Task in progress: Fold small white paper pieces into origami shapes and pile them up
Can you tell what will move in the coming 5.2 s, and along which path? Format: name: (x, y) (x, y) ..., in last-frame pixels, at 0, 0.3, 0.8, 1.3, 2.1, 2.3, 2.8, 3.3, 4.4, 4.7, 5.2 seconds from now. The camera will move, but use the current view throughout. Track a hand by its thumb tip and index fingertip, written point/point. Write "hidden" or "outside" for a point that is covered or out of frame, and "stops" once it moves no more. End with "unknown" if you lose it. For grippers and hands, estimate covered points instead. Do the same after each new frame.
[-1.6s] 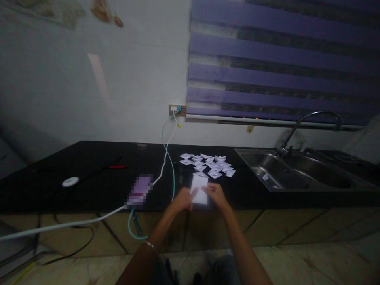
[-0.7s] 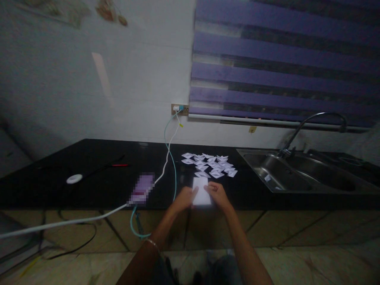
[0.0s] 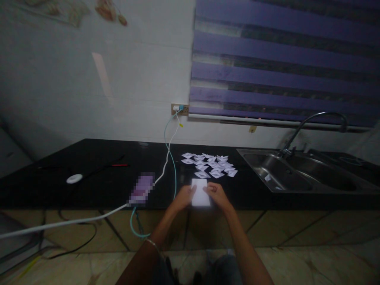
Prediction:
left hand: (198, 186)/(197, 197) (197, 185)/(196, 196) (192, 181)/(193, 193) (197, 188)/(197, 194) (195, 183)/(197, 188) (200, 190)/(200, 197) (199, 188)/(197, 196) (200, 193)/(200, 200) (198, 187)/(200, 193) (198, 193)/(200, 187) (198, 193)/(200, 188)
right hand: (204, 189)/(211, 194) (204, 189)/(210, 194) (204, 190)/(209, 195) (206, 186)/(207, 190) (205, 189)/(202, 186) (205, 190)/(202, 185) (205, 185)/(203, 185) (200, 191)/(199, 193) (205, 187)/(204, 186) stops

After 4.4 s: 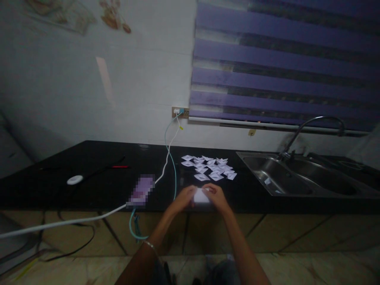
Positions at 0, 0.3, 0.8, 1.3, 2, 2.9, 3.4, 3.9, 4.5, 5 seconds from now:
small white paper sheet: (201, 196) (202, 196) (203, 195) (200, 188) (200, 186) (203, 193) (203, 195) (203, 196) (204, 195) (204, 192)
left hand: (197, 189)/(199, 195) (197, 195)/(199, 190) (197, 195)/(199, 191) (195, 189)/(195, 186) (194, 188)/(195, 187) (200, 196)/(201, 190) (201, 193)/(201, 193) (201, 192)/(201, 200) stops
right hand: (204, 190)/(203, 188) (204, 190)/(204, 187) (205, 187)/(204, 186) (199, 199)/(198, 188) (201, 193)/(199, 191) (205, 186)/(203, 189) (205, 186)/(203, 187) (205, 186)/(204, 187) (205, 186)/(205, 186) (206, 185)/(209, 180)

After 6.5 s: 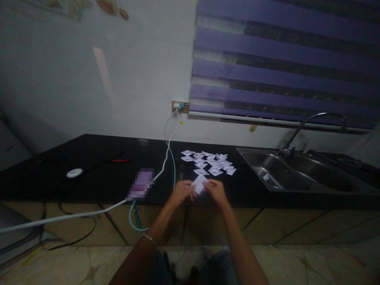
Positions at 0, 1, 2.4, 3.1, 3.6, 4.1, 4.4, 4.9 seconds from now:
small white paper sheet: (199, 184) (199, 189) (199, 191) (195, 193) (194, 189) (196, 190) (196, 191) (198, 192)
right hand: (204, 183)/(202, 184) (201, 185)/(199, 181) (202, 185)/(201, 183) (199, 190)/(195, 187) (197, 191)/(193, 189) (197, 192)/(195, 189) (197, 188)/(198, 184) (196, 189)/(198, 188)

